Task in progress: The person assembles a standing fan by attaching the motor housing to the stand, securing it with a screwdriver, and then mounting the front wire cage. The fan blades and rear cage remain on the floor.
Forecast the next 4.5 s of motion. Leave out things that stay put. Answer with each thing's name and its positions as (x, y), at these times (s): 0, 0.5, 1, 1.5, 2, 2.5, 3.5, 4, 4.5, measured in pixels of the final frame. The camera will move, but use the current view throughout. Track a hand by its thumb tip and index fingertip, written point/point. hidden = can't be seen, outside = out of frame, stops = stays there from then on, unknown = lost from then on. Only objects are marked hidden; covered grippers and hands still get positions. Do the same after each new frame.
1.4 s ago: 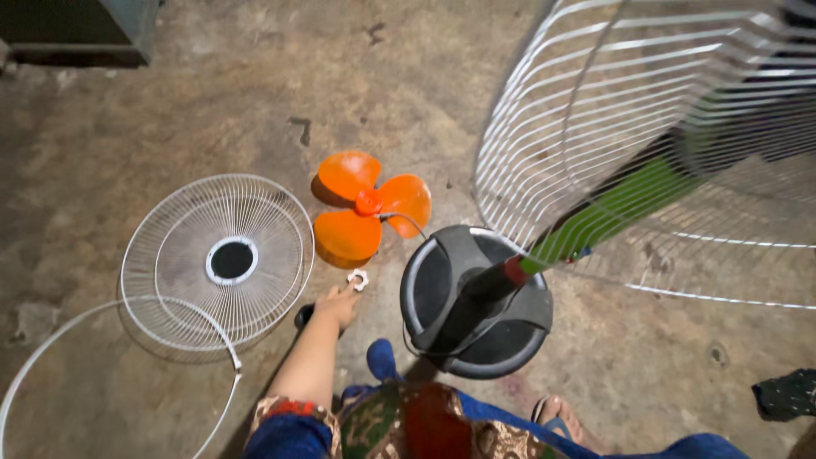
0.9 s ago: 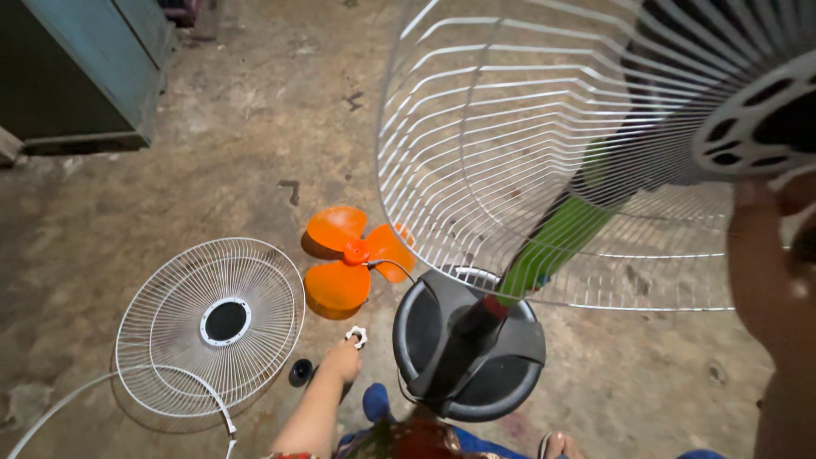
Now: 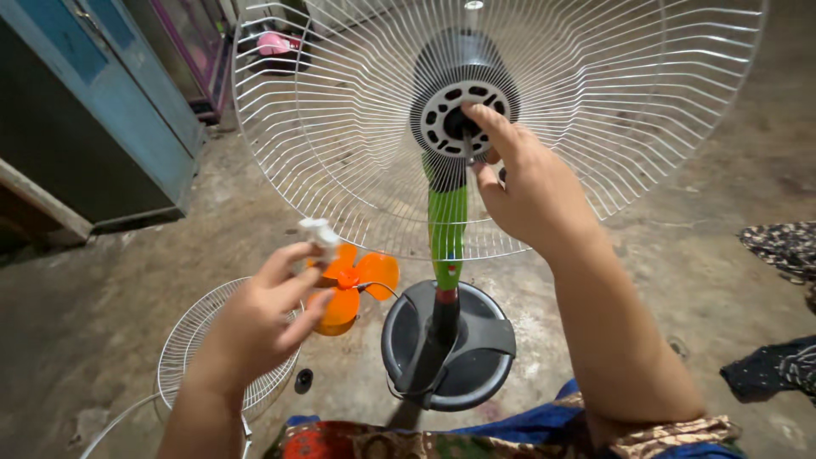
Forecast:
white wire fan guard with slotted hub: (465, 121) (469, 113) (469, 113) (469, 113) (430, 136) (398, 176) (430, 163) (434, 154) (443, 153)
white plastic lock nut: (320, 237) (467, 158) (495, 149) (483, 145) (484, 139) (539, 158) (616, 149) (532, 155) (480, 185)
left hand: (328, 297)/(326, 274) (469, 229)/(457, 216) (438, 194)/(448, 172) (261, 151)/(211, 133) (230, 146)/(215, 109) (210, 175)/(221, 158) (198, 165)/(233, 163) (207, 157)/(240, 153) (199, 166)/(231, 161)
right hand: (481, 170)/(474, 106) (502, 176)/(502, 150) (518, 148)/(512, 138) (507, 153)/(506, 136) (506, 149)/(495, 134) (567, 137)/(550, 151) (636, 147)/(622, 140) (562, 164)/(550, 132) (501, 181)/(485, 141)

